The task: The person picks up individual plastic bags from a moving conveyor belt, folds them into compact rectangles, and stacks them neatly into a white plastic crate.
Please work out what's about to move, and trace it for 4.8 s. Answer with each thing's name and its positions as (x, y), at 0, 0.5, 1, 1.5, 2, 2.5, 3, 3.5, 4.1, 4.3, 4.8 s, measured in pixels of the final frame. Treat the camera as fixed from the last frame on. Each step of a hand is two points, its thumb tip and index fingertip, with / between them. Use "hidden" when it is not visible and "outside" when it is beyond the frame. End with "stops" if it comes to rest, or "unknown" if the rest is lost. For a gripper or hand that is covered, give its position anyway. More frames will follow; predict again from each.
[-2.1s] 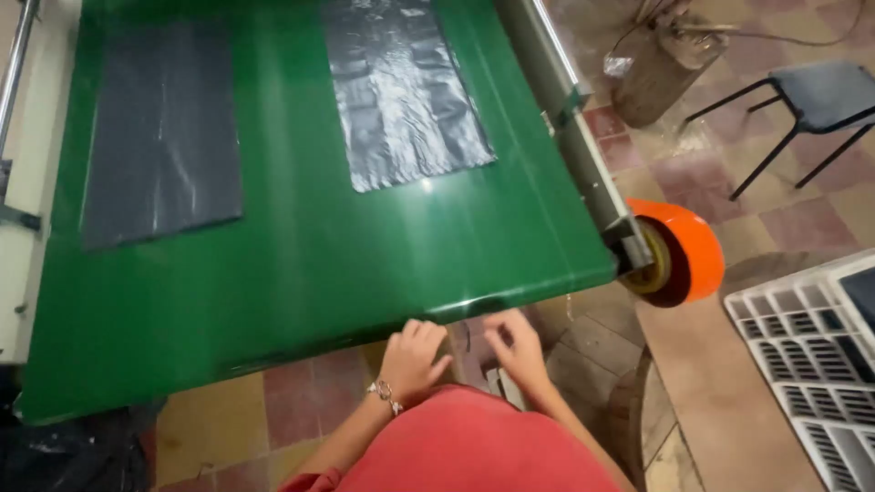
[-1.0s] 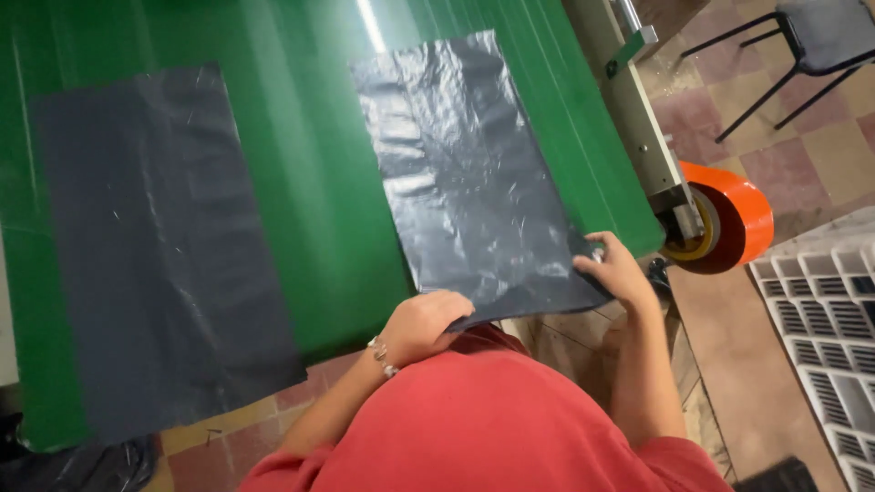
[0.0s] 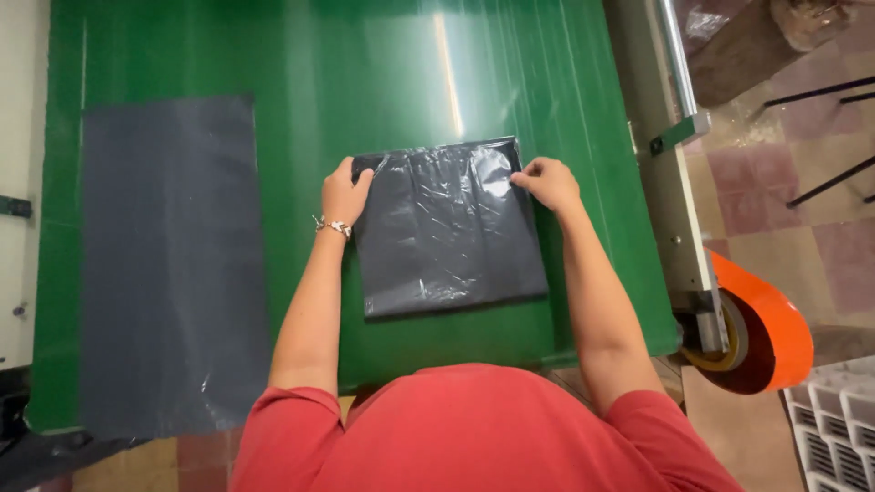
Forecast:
black plastic bag: (448, 227) (447, 221) (441, 263) (442, 270) (440, 269) (459, 296) (482, 280) stops
black plastic bag: (174, 267) (174, 267) (174, 267) (174, 267) (174, 267) (174, 267) (174, 267) (174, 267) (184, 265) (201, 264) (219, 195)
left hand: (369, 171)/(362, 167) (405, 186)/(388, 174) (327, 224)/(375, 225) (410, 270)/(396, 241) (402, 322)/(383, 266) (447, 340)/(439, 336) (443, 269)/(431, 270) (428, 290)/(414, 270) (157, 418)/(139, 398) (136, 444)/(121, 400) (35, 174)/(26, 165)
right hand: (511, 179)/(522, 179) (494, 168)/(507, 146) (520, 258)/(513, 259) (469, 294)/(470, 253) (484, 264)/(517, 223) (436, 356)/(427, 342) (495, 302)/(485, 297) (514, 323)/(523, 311) (229, 435)/(193, 410) (220, 406)/(197, 400) (205, 166)/(214, 167)

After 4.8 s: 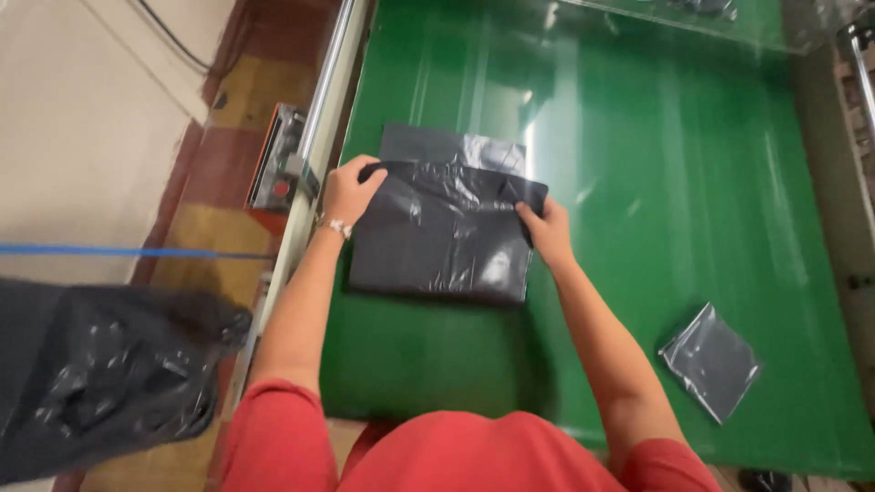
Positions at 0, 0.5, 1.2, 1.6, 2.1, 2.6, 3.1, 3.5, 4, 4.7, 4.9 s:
black plastic bag: (444, 221) (444, 215) (438, 234) (436, 238) (440, 237) (459, 302) (467, 278) (483, 288) (716, 347) (722, 353) (713, 355)
left hand: (385, 173)/(380, 163) (406, 135)/(403, 131) (342, 164)/(391, 188) (372, 214)/(351, 193) (387, 262)/(382, 267) (454, 312)/(453, 321) (455, 256)/(441, 247) (492, 281)/(491, 272) (713, 325)/(716, 306) (707, 340)/(707, 314) (701, 336)/(694, 310)
right hand: (518, 203)/(522, 206) (491, 162)/(523, 136) (504, 224)/(505, 214) (501, 270)/(494, 264) (464, 288)/(458, 254) (450, 354)/(436, 345) (490, 293)/(482, 289) (509, 314)/(510, 303) (744, 380)/(795, 371) (705, 369)/(744, 343) (699, 370)/(727, 344)

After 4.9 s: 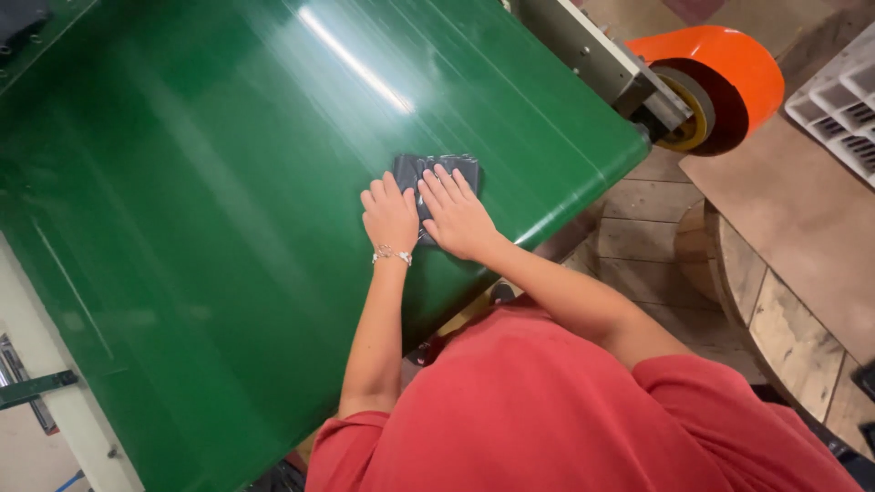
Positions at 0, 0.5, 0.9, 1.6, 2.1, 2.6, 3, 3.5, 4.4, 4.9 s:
black plastic bag: (437, 191) (497, 225) (759, 213) (801, 225) (750, 270) hidden hidden hidden hidden hidden
left hand: (411, 190)/(386, 175) (488, 224)/(484, 206) (453, 270)/(458, 259) (439, 284)/(443, 281) (355, 344)/(363, 344) (271, 419)/(270, 412) (236, 410)/(216, 399) (255, 380)/(242, 376) (268, 383)/(253, 373) (282, 434)/(254, 418)
right hand: (424, 223)/(420, 183) (512, 216)/(490, 180) (782, 229)/(781, 229) (817, 250)/(830, 262) (684, 183)/(714, 159) (317, 320)/(297, 294) (320, 332)/(305, 301) (330, 318)/(314, 288) (324, 326)/(313, 299) (298, 390)/(265, 360)

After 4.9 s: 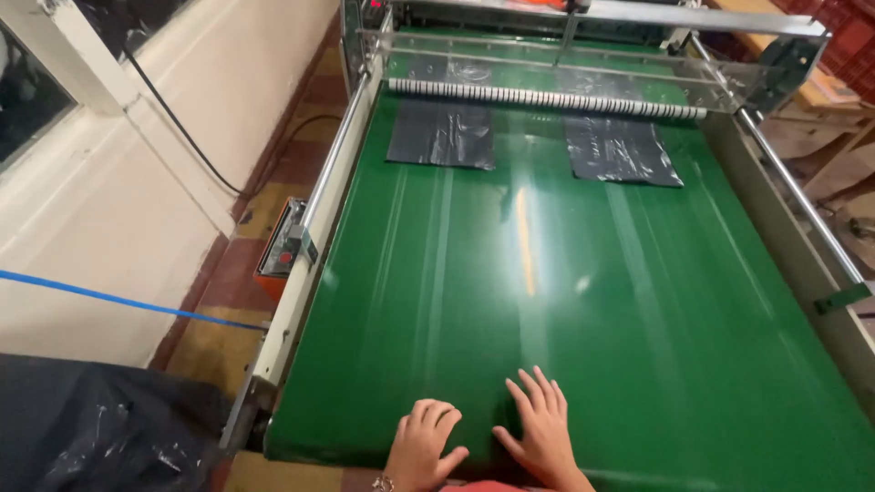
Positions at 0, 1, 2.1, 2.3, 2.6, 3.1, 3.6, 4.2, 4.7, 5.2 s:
black plastic bag: (444, 120) (421, 320) (417, 284) (421, 285) (425, 277) (417, 287) (420, 285) (432, 293) (448, 350) (448, 335)
left hand: (465, 452)/(458, 416) (363, 479)/(365, 429) (376, 222)/(363, 215) (379, 220)/(368, 211) (418, 227)/(413, 226) (333, 245)/(350, 250) (427, 289)/(416, 256) (385, 337)/(378, 335) (410, 317)/(410, 345) (437, 335)/(420, 318)
right hand: (496, 429)/(509, 381) (466, 491)/(455, 438) (472, 221)/(478, 215) (475, 224)/(481, 214) (469, 225)/(478, 214) (470, 278)/(466, 280) (419, 291)/(432, 254) (413, 348)/(402, 307) (474, 372)/(466, 366) (579, 391)/(577, 381)

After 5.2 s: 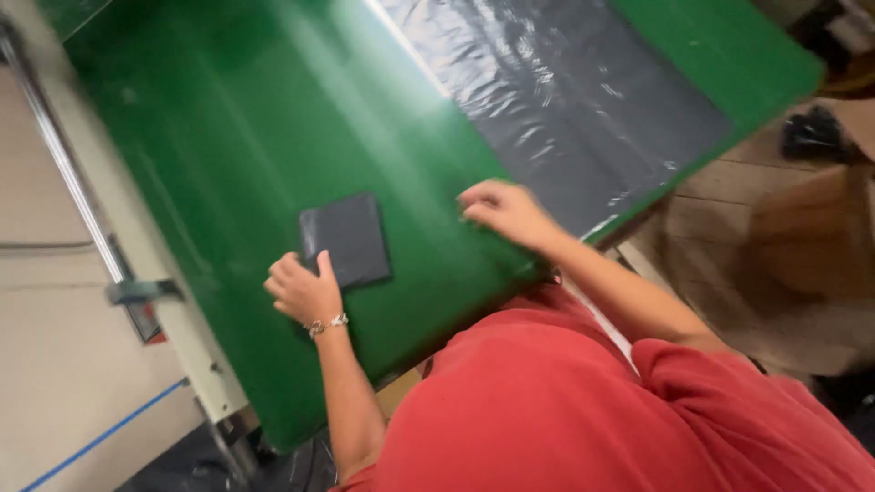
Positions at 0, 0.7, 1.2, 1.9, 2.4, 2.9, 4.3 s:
black plastic bag: (554, 89) (535, 89) (557, 107) (512, 106) (506, 100) (510, 91) (510, 103)
left hand: (326, 258)/(296, 259) (624, 247)/(596, 209) (581, 234)/(565, 239) (443, 67)/(439, 80) (440, 44)/(425, 70) (459, 156)/(454, 157) (566, 96)/(545, 75)
right hand: (468, 214)/(464, 203) (685, 121)/(710, 102) (754, 105)/(729, 108) outside outside (626, 59)/(644, 47) (544, 3)/outside

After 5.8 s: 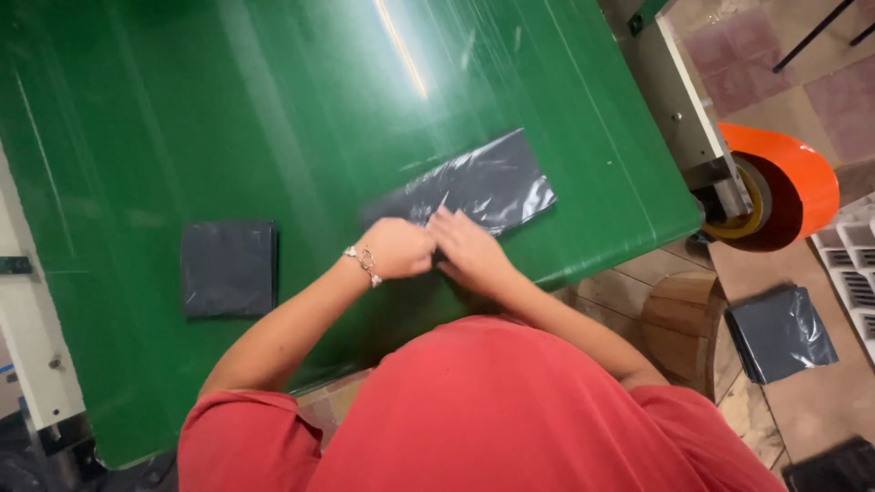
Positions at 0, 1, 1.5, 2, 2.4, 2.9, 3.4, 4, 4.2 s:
black plastic bag: (472, 191) (485, 215) (232, 253) (249, 260) (286, 326) (592, 422) (733, 437) (781, 324) (774, 323)
left hand: (427, 258)/(420, 247) (463, 218)/(448, 207) (193, 247)/(169, 254) (229, 245)/(206, 238) (274, 328)/(277, 316) (568, 401)/(563, 352) (714, 399)/(712, 388) (774, 300)/(764, 283) (788, 305)/(764, 277)
right hand: (444, 263)/(431, 230) (506, 227)/(527, 196) (266, 245)/(268, 224) (269, 255)/(264, 213) (293, 331)/(283, 277) (623, 437)/(633, 419) (768, 471)/(772, 459) (788, 346)/(809, 350) (777, 344)/(802, 351)

